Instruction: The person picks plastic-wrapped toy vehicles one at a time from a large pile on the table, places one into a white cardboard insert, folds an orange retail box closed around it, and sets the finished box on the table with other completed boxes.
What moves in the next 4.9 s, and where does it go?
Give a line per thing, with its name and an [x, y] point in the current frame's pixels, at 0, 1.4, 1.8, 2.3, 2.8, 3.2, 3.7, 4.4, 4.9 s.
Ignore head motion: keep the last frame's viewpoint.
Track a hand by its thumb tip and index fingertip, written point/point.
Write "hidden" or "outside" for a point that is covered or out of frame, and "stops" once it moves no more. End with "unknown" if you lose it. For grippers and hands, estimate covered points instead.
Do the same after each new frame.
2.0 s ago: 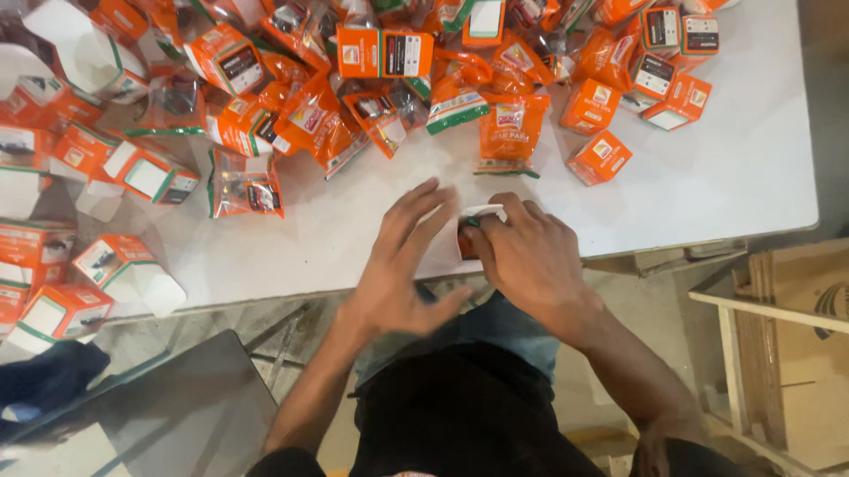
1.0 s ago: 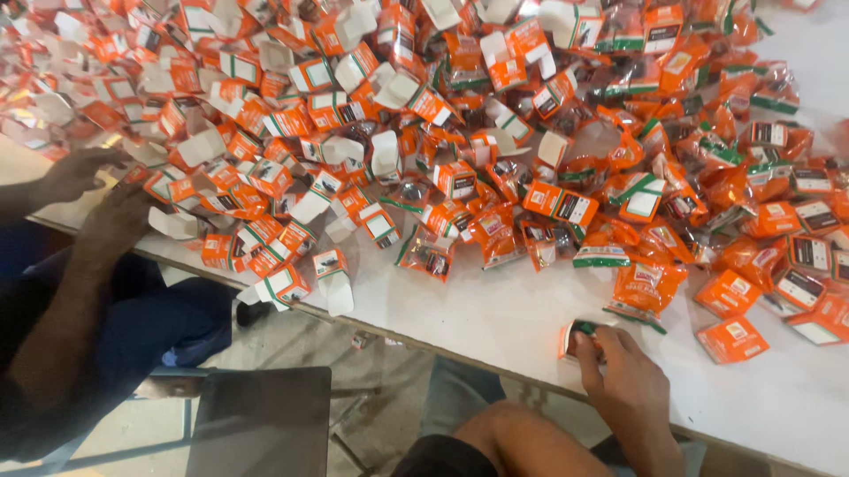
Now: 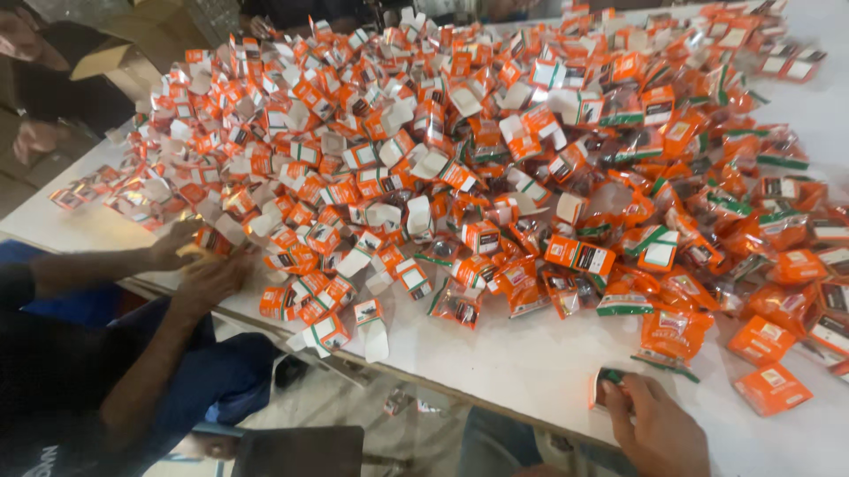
orange retail box: [609, 390] [607, 372] [604, 383] [602, 371] [604, 378] [606, 376] [608, 377] [637, 375] [645, 382]
left hand: [430, 301]/[433, 277] [581, 395]/[598, 364] [589, 396]/[582, 391] [589, 394]/[600, 377] [585, 395]/[593, 377] [589, 401]/[596, 386] [596, 400]/[602, 386] [573, 387]/[600, 381] [602, 382]/[623, 324]
right hand: [611, 392]/[623, 383] [606, 402]/[608, 370] [620, 402]/[632, 402] [616, 396]/[614, 378] [622, 399]/[615, 383] [620, 401]/[615, 384] [617, 402]/[615, 386] [621, 423]/[630, 414] [611, 401]/[619, 365]

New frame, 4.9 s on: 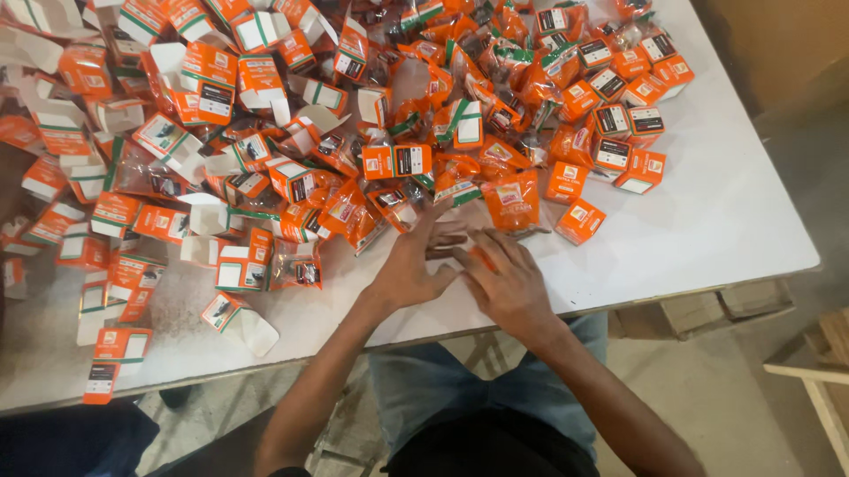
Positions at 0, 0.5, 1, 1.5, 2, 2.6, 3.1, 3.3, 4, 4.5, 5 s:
orange retail box: [483, 258] [520, 232] [555, 206] stops
orange retail box: [397, 162] [399, 150] [434, 321] [426, 287] [463, 288] [452, 273] [449, 277] [447, 274] [451, 284] [453, 281] [447, 287]
toy in orange and green plastic wrapper: [458, 182] [458, 182] [490, 230] [510, 260] [462, 277] [453, 275] hidden hidden hidden hidden hidden
toy in orange and green plastic wrapper: [512, 203] [548, 159] stops
left hand: [453, 271]/[453, 209] [410, 159]/[385, 138] [438, 313]/[439, 306] [453, 309]/[452, 285] [481, 310]/[468, 239] [461, 308]/[434, 239] [447, 295]/[439, 267] [437, 304]/[442, 277] [447, 307]/[449, 291] [455, 299]/[452, 288] [453, 316]/[447, 303]
right hand: [465, 282]/[460, 250] [499, 218]/[496, 181] [493, 261]/[482, 225] [523, 290]/[527, 242] [471, 300]/[470, 278] [443, 324]/[462, 272] [456, 308]/[450, 275] [456, 304]/[449, 274] [465, 303]/[454, 284] [472, 292]/[465, 284] [461, 303]/[456, 296]

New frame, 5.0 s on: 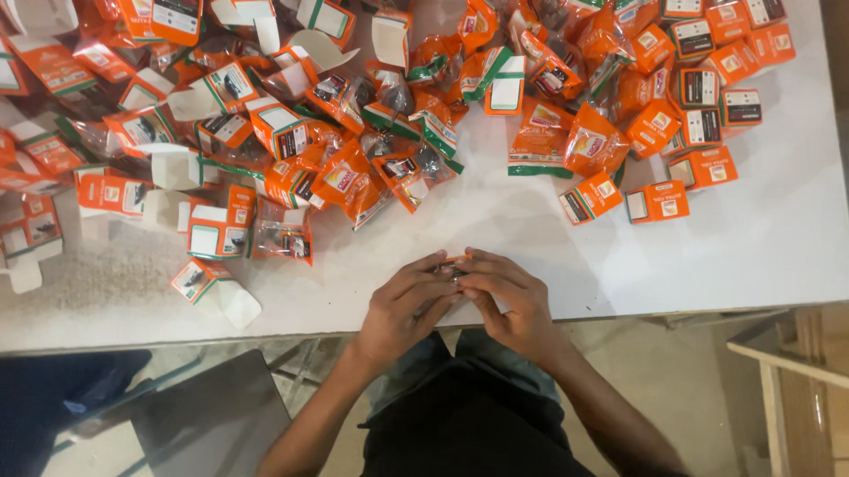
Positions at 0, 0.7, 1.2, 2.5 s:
orange retail box: [454, 270] [547, 206] [555, 188] [555, 188]
orange retail box: [200, 282] [200, 282] [229, 291] [451, 260]
toy in orange and green plastic wrapper: [413, 175] [413, 175] [398, 171] [475, 269]
left hand: [455, 299]/[451, 286] [378, 270]/[404, 238] [241, 304]/[241, 265] [479, 290]/[461, 244]
right hand: [466, 286]/[462, 279] [525, 240]/[524, 220] [441, 211]/[411, 170] [493, 270]/[497, 249]

